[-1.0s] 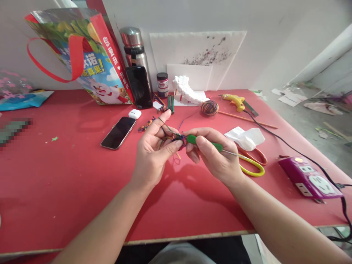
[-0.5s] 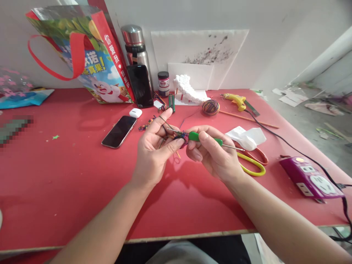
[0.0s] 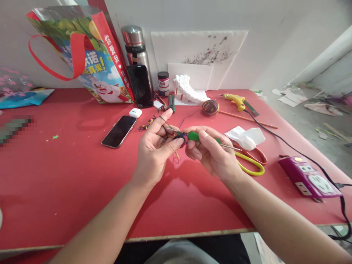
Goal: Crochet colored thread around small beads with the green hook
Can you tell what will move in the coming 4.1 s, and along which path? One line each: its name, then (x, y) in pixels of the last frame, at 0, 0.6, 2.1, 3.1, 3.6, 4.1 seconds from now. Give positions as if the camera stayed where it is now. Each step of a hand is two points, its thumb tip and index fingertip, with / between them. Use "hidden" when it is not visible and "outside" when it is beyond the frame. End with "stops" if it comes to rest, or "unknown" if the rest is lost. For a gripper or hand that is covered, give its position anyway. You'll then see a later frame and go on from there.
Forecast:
green crochet hook: (205, 139) (205, 138) (199, 140) (196, 136) (188, 135) (175, 128)
small multicolored crochet piece: (182, 138) (182, 137) (179, 138) (178, 137) (172, 138) (161, 134)
white tissue: (245, 137) (245, 137) (245, 137) (245, 137) (245, 137) (235, 132)
left hand: (186, 138)/(177, 112) (187, 137)/(178, 112) (184, 133)/(171, 106) (181, 133)/(173, 118) (178, 133)/(170, 118) (166, 129)/(161, 118)
right hand: (200, 130)/(189, 134) (200, 131)/(187, 130) (198, 140)/(191, 137) (189, 134)/(183, 132) (179, 134)/(175, 137) (227, 131)/(222, 130)

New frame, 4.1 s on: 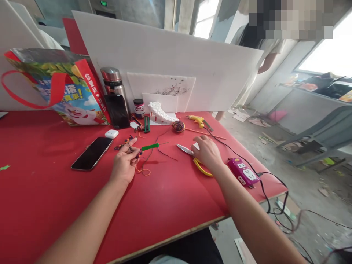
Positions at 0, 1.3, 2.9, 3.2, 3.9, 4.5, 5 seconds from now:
green crochet hook: (150, 147) (157, 151) (158, 149) (157, 149) (156, 149) (159, 156) (165, 157)
small multicolored crochet piece: (138, 153) (145, 157) (146, 155) (146, 156) (144, 156) (144, 156) (151, 155)
white tissue: (196, 146) hidden hidden hidden (161, 187) (187, 150) (187, 150)
left hand: (142, 148)/(138, 140) (147, 152)/(145, 143) (147, 152)/(145, 145) (147, 152)/(145, 145) (147, 151)/(143, 144) (148, 150)/(144, 138) (154, 156)/(149, 138)

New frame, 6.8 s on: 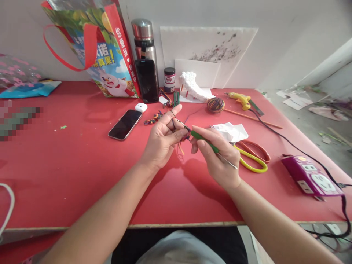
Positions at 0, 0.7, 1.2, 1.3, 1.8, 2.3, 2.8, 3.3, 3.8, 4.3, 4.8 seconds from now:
green crochet hook: (205, 142) (209, 139) (209, 139) (209, 139) (209, 139) (206, 146) (206, 150) (211, 143) (214, 142) stops
right hand: (197, 143)/(191, 128) (202, 140)/(200, 127) (203, 141)/(200, 127) (203, 141)/(200, 127) (204, 141)/(198, 127) (197, 149)/(191, 130) (195, 150)/(189, 131) (204, 143)/(195, 130) (206, 142)/(201, 132) (208, 142)/(202, 131) (208, 141)/(203, 131)

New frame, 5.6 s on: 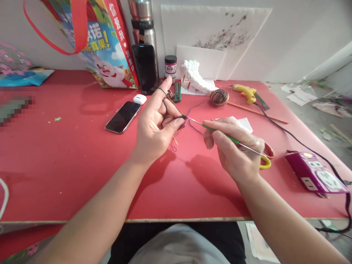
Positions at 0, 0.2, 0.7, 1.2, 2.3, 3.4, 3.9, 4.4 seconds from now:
green crochet hook: (221, 134) (221, 134) (219, 135) (216, 140) (217, 141) (219, 140) stops
small multicolored crochet piece: (183, 122) (182, 122) (181, 122) (180, 125) (180, 126) (183, 122) (185, 124) (191, 127)
left hand: (188, 118)/(175, 75) (187, 119)/(171, 73) (186, 118)/(180, 86) (183, 121)/(181, 99) (181, 123)/(181, 100) (187, 120)/(181, 89) (190, 121)/(182, 86) (198, 120)/(179, 81)
right hand: (212, 134)/(206, 124) (212, 133)/(206, 123) (211, 134)/(204, 124) (207, 137)/(196, 132) (207, 138)/(196, 132) (209, 137)/(199, 128) (207, 138)/(199, 125) (208, 138)/(200, 124)

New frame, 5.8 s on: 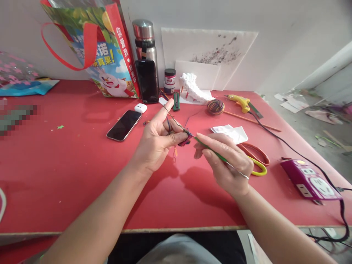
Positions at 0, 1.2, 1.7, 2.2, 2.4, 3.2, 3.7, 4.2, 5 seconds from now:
green crochet hook: (213, 151) (216, 150) (216, 150) (217, 152) (213, 155) (224, 151) (224, 150) (224, 149) (222, 138)
small multicolored crochet piece: (186, 138) (182, 134) (181, 133) (180, 133) (179, 132) (179, 136) (179, 135) (178, 133) (180, 130)
left hand: (195, 134)/(173, 98) (187, 129)/(167, 96) (186, 131)/(168, 94) (184, 131)/(169, 94) (183, 129)/(167, 98) (184, 132)/(179, 99) (184, 132)/(179, 98) (181, 132)/(186, 105) (193, 133)/(191, 109)
right hand: (202, 151)/(196, 135) (205, 151)/(199, 136) (205, 151)/(199, 137) (205, 152)/(199, 138) (204, 152)/(194, 140) (212, 148)/(199, 142) (211, 147)/(200, 142) (210, 148)/(202, 141) (218, 133)/(212, 131)

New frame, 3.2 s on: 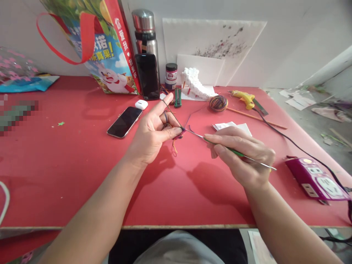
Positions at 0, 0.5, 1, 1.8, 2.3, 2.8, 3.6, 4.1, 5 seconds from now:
green crochet hook: (228, 148) (227, 148) (227, 147) (226, 135) (220, 135) (221, 133) (224, 132) (223, 137) (221, 147)
small multicolored crochet piece: (180, 133) (180, 132) (179, 130) (180, 126) (186, 132) (188, 130) (191, 133) (192, 134) (193, 140)
left hand: (185, 129)/(180, 94) (185, 128)/(181, 92) (182, 129)/(188, 100) (195, 129)/(193, 104) (198, 136)/(194, 112) (199, 131)/(196, 109) (202, 132)/(196, 110) (200, 128)/(193, 102) (208, 135)/(181, 91)
right hand: (214, 145)/(201, 139) (213, 144)/(202, 139) (212, 145)/(204, 138) (221, 130)/(214, 128) (218, 129)/(209, 127) (218, 128)/(209, 128) (223, 125)/(213, 125) (217, 134)/(212, 129) (214, 150)/(205, 130)

